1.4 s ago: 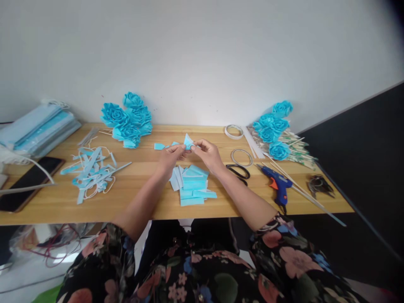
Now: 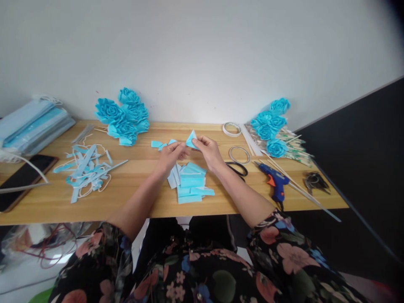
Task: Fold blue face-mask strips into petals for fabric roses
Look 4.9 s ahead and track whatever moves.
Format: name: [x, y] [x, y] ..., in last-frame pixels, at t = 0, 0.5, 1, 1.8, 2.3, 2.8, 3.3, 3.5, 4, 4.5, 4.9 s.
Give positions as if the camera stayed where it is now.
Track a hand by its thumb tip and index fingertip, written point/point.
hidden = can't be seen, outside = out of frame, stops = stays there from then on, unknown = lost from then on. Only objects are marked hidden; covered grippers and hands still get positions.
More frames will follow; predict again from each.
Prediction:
blue mask piece folded into a petal: [192, 140] [190, 140] [188, 144] [188, 144] [183, 141] [183, 140] [184, 141] [185, 141] [183, 142] [182, 142] [186, 145]
right hand: [191, 140]/[193, 144] [191, 141]/[192, 145] [190, 140]/[194, 150] [188, 143]/[190, 149] [191, 145]/[187, 137] [187, 148]/[187, 147] [188, 146]/[188, 139] [188, 147]/[186, 142] [188, 147]/[187, 140] [188, 145]/[190, 145] [189, 144]/[188, 141]

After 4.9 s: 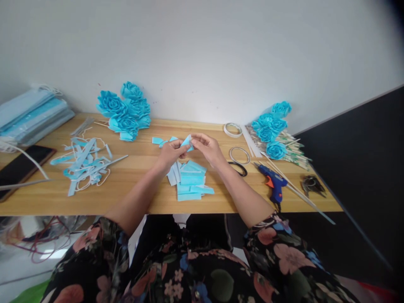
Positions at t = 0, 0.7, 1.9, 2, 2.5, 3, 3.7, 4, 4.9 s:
right hand: [191, 141]/[190, 138] [191, 144]/[188, 146] [196, 136]/[191, 141] [195, 137]/[192, 146] [192, 142]/[193, 145] [190, 143]/[193, 146] [191, 143]/[194, 145] [191, 143]/[193, 146] [217, 168]/[213, 167]

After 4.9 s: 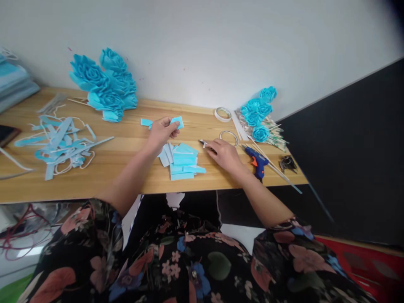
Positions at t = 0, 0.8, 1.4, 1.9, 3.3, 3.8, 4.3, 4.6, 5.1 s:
blue mask piece folded into a petal: [177, 123] [178, 123] [179, 124] [177, 123] [179, 127] [179, 126] [177, 126] [183, 130] [182, 120]
small white tape piece: [205, 145] [201, 135] [197, 126] [189, 111] hidden hidden hidden hidden hidden
right hand: [208, 149]/[205, 149] [210, 144]/[209, 144] [200, 124]/[199, 126] [193, 111]/[192, 115] [188, 127]/[180, 125] [187, 128]/[179, 126] [185, 127]/[179, 124] [185, 126]/[183, 115] [187, 124]/[185, 113]

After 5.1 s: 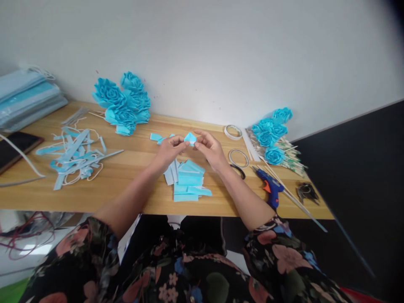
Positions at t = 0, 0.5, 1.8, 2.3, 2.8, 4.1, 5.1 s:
small white tape piece: hidden hidden hidden [209, 158] [212, 148] [193, 146] [192, 145]
right hand: [195, 143]/[194, 131] [194, 144]/[192, 134] [211, 158]/[208, 161] [212, 157]/[210, 160] [215, 147]/[213, 151] [201, 142]/[197, 141] [199, 145]/[192, 138]

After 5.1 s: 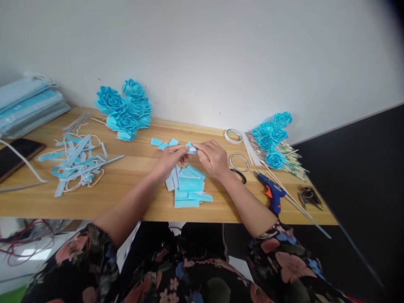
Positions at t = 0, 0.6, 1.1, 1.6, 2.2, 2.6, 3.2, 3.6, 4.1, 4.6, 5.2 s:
blue mask piece folded into a petal: [191, 148] [195, 149] [194, 151] [196, 151] [198, 151] [195, 149] [169, 131] [168, 138] stops
white and blue mask strip: [173, 178] [173, 178] [173, 178] [173, 178] [173, 178] [173, 178] [173, 178] [173, 178] [173, 178] [182, 158] [178, 152]
left hand: [192, 147]/[190, 157] [196, 149]/[191, 157] [196, 154]/[191, 158] [194, 151]/[190, 155] [194, 153]/[191, 156] [192, 148]/[189, 152] [163, 133]/[164, 131] [159, 140]/[163, 129] [178, 144]/[182, 140] [177, 131]/[182, 134] [187, 147]/[186, 134]
right hand: [199, 151]/[192, 144] [196, 152]/[195, 137] [199, 148]/[196, 138] [203, 144]/[199, 138] [206, 142]/[201, 138] [199, 148]/[198, 139] [203, 144]/[200, 139] [201, 146]/[197, 141] [182, 171]/[174, 169] [194, 155]/[185, 148] [198, 151]/[195, 136]

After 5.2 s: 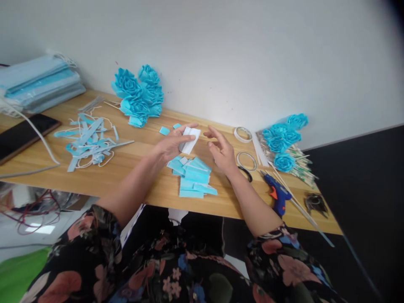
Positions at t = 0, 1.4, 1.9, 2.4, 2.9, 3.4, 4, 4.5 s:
white and blue mask strip: [189, 140] [196, 144] [197, 144] [199, 145] [202, 138] [201, 136] [202, 139] [202, 140]
left hand: [198, 137]/[198, 125] [200, 147]/[202, 136] [204, 146]/[204, 136] [201, 149]/[204, 134] [199, 137]/[197, 121] [201, 138]/[196, 146] stops
right hand: [208, 143]/[207, 127] [202, 146]/[204, 147] [202, 145]/[204, 145] [202, 145]/[205, 147] [204, 143]/[204, 145] [202, 144]/[203, 147] [201, 145]/[204, 151] [200, 147]/[202, 151]

